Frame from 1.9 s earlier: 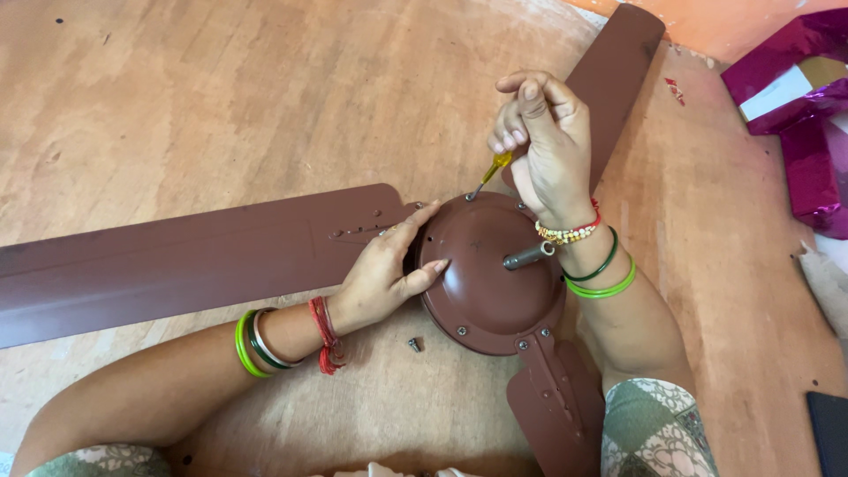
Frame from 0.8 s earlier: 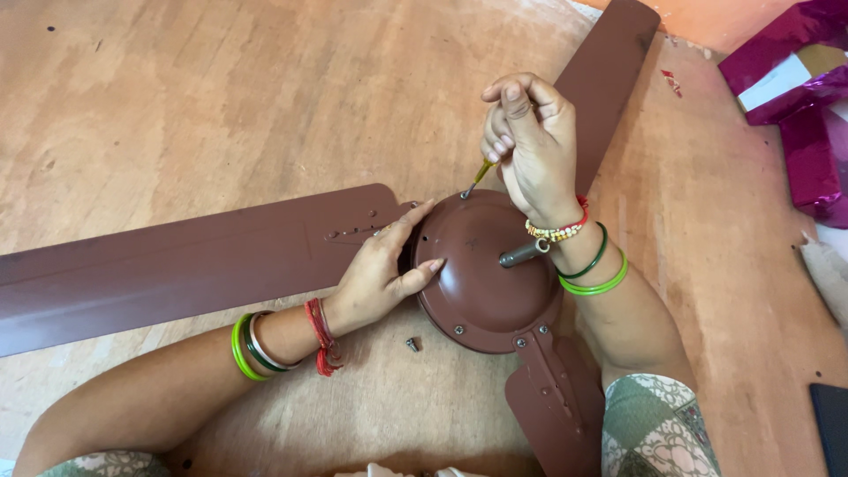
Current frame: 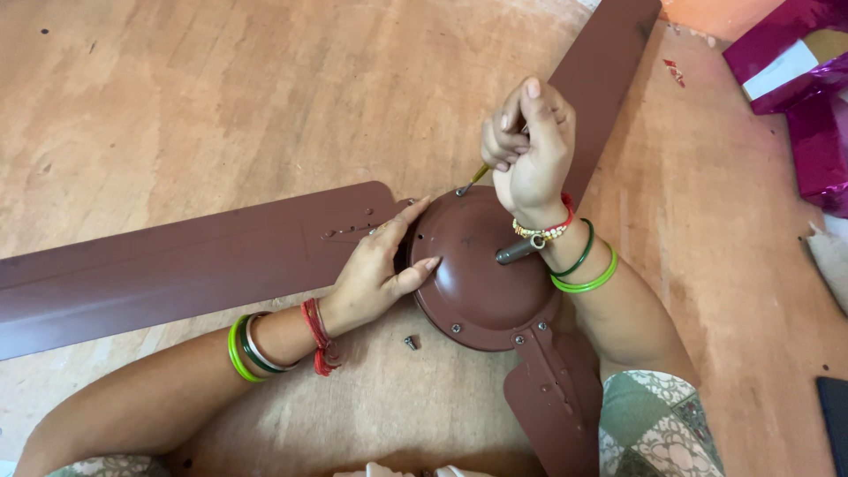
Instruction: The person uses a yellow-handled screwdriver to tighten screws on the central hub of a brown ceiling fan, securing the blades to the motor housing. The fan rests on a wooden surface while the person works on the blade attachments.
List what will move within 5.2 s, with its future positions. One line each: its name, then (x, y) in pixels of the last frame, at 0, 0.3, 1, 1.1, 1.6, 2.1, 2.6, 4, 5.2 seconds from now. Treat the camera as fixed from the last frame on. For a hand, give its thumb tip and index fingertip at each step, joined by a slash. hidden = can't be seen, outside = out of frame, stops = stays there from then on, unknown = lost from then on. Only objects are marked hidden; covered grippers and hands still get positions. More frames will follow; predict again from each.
right hand: (540, 84)/(512, 125) (521, 108)/(500, 161) (543, 93)/(525, 138) (550, 69)/(530, 118) (521, 66)/(503, 100) (519, 70)/(503, 104) (519, 72)/(502, 106) (519, 100)/(515, 139) (518, 71)/(502, 90)

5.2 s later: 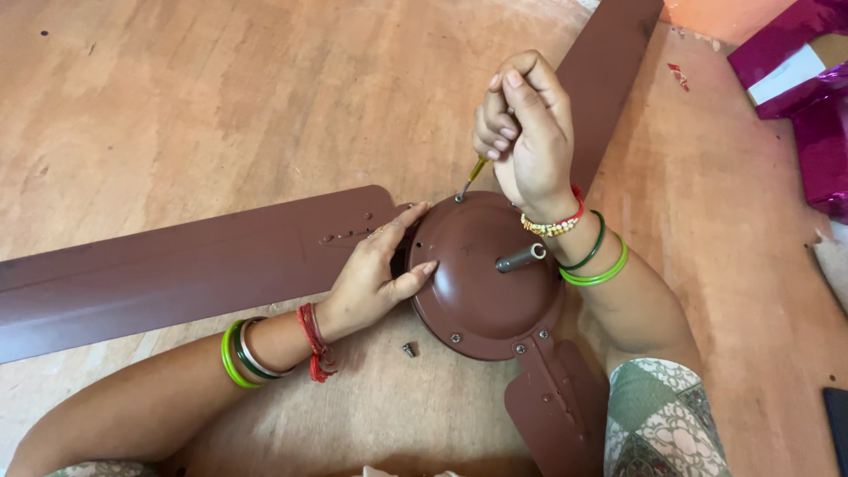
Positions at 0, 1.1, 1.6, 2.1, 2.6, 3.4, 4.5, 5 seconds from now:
yellow-handled screwdriver: (480, 163) (475, 170) (469, 191) (451, 236) (437, 270) (445, 287) (421, 268) (514, 252)
brown fan blade: (182, 273) (182, 273) (182, 273) (182, 273) (132, 280) (152, 264) (122, 230) (134, 238)
left hand: (432, 266)/(423, 203) (430, 267)/(424, 203) (428, 265)/(421, 205) (352, 220)/(386, 187) (356, 274)/(364, 192) (351, 238)/(297, 175) (333, 184)/(286, 191) (348, 201)/(304, 208)
right hand: (516, 73)/(500, 91) (514, 88)/(496, 106) (505, 140)/(487, 159) (437, 326)/(406, 317) (430, 322)/(400, 321) (431, 334)/(420, 330) (403, 323)/(406, 317) (477, 233)/(463, 224)

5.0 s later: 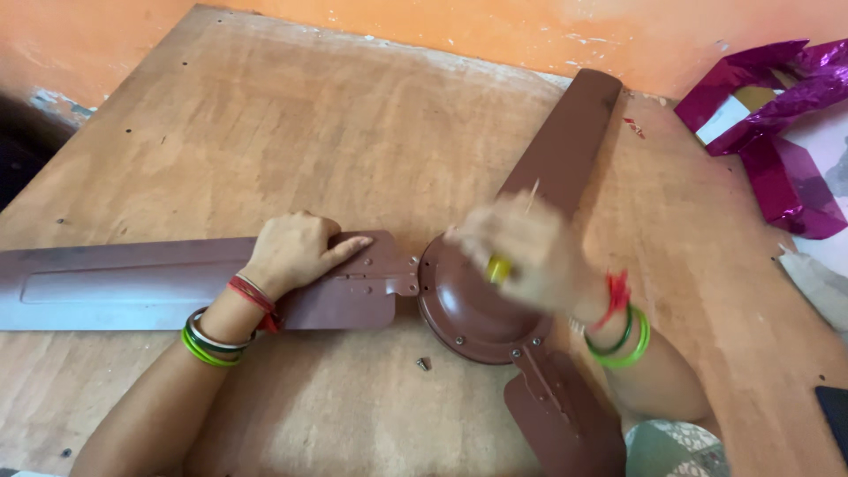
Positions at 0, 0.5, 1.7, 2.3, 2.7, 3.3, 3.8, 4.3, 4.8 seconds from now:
yellow-handled screwdriver: (504, 260) (459, 225) (453, 244) (451, 245) (449, 244) (447, 240) (447, 241) (455, 240) (457, 249)
brown fan blade: (192, 284) (215, 290) (219, 301) (215, 299) (215, 300) (224, 286) (222, 260) (211, 243) (210, 268)
small metal screw: hidden (426, 239) (432, 264) (429, 264) (426, 260) (430, 257) (430, 258) (434, 257) (435, 266)
left hand: (365, 241)/(328, 252) (381, 246)/(339, 259) (384, 247)/(344, 258) (383, 248)/(343, 259) (380, 250)/(350, 241) (342, 312)/(378, 296) (328, 275)/(341, 263) (325, 281)/(330, 263) (338, 300)/(337, 296)
right hand: (472, 248)/(459, 240) (434, 244)/(429, 234) (439, 262)/(435, 258) (436, 264)/(431, 257) (437, 263)/(433, 255) (436, 259)/(433, 251) (437, 261)/(433, 253) (437, 259)/(435, 254) (440, 268)/(437, 262)

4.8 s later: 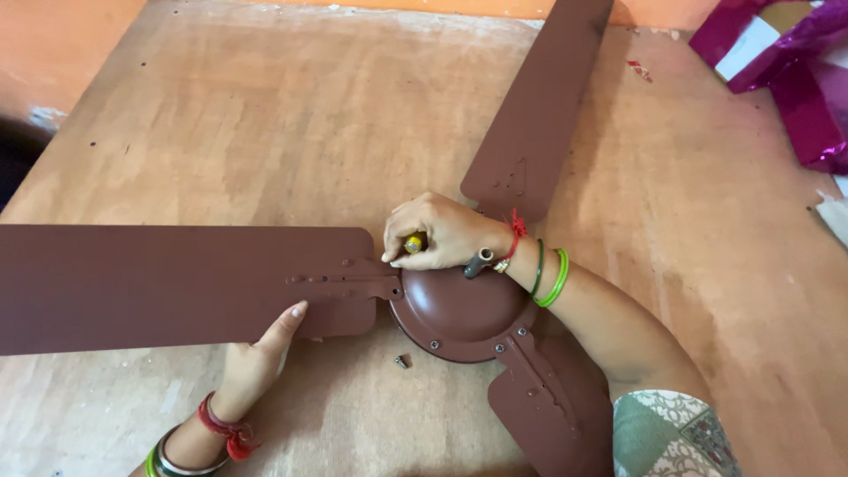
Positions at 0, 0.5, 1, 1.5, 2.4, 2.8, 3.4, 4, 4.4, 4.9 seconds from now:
yellow-handled screwdriver: (415, 242) (402, 242) (401, 237) (400, 232) (400, 234) (396, 209) (391, 215) (383, 223) (382, 225) (371, 222)
brown fan blade: (166, 286) (141, 299) (147, 313) (153, 317) stops
small metal screw: (390, 264) (378, 264) (375, 264) (373, 262) (374, 259) (371, 261) stops
left hand: (298, 307)/(299, 302) (296, 311)/(296, 310) (300, 314)/(302, 314) stops
right hand: (398, 264)/(394, 258) (385, 277)/(381, 251) (383, 263)/(387, 252) (383, 263)/(375, 252) (382, 265)/(390, 246) (383, 234)/(375, 216) (385, 214)/(384, 166) (379, 222)/(368, 182) (376, 226)/(363, 184) (394, 210)/(352, 160)

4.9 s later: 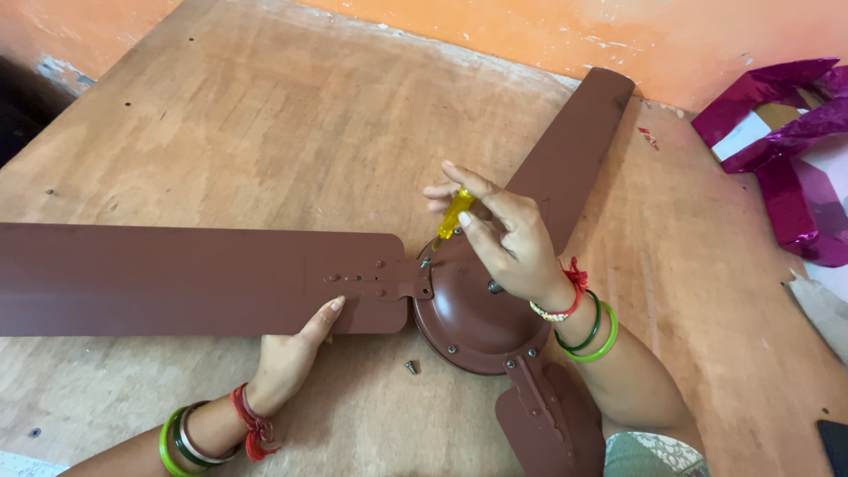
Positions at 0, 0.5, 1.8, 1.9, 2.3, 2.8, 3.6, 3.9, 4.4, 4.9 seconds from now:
right hand: (469, 215)/(450, 162) (455, 217)/(444, 183) (455, 218)/(453, 184) (453, 221)/(454, 188) (450, 224)/(466, 183) (455, 222)/(446, 185) (466, 220)/(449, 176) (454, 221)/(452, 183) (460, 216)/(449, 176) (455, 228)/(449, 190)

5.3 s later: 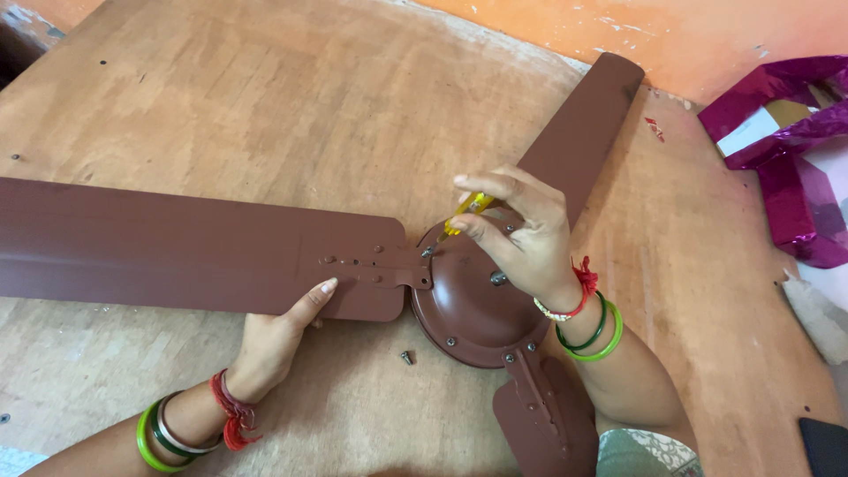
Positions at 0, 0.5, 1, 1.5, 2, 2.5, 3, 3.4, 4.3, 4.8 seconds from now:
right hand: (456, 217)/(459, 175) (461, 208)/(461, 174) (464, 210)/(462, 172) (448, 221)/(451, 170) (465, 206)/(459, 160) (465, 212)/(460, 154) (462, 212)/(462, 167) (460, 210)/(467, 180) (464, 208)/(471, 151) (481, 204)/(463, 158)

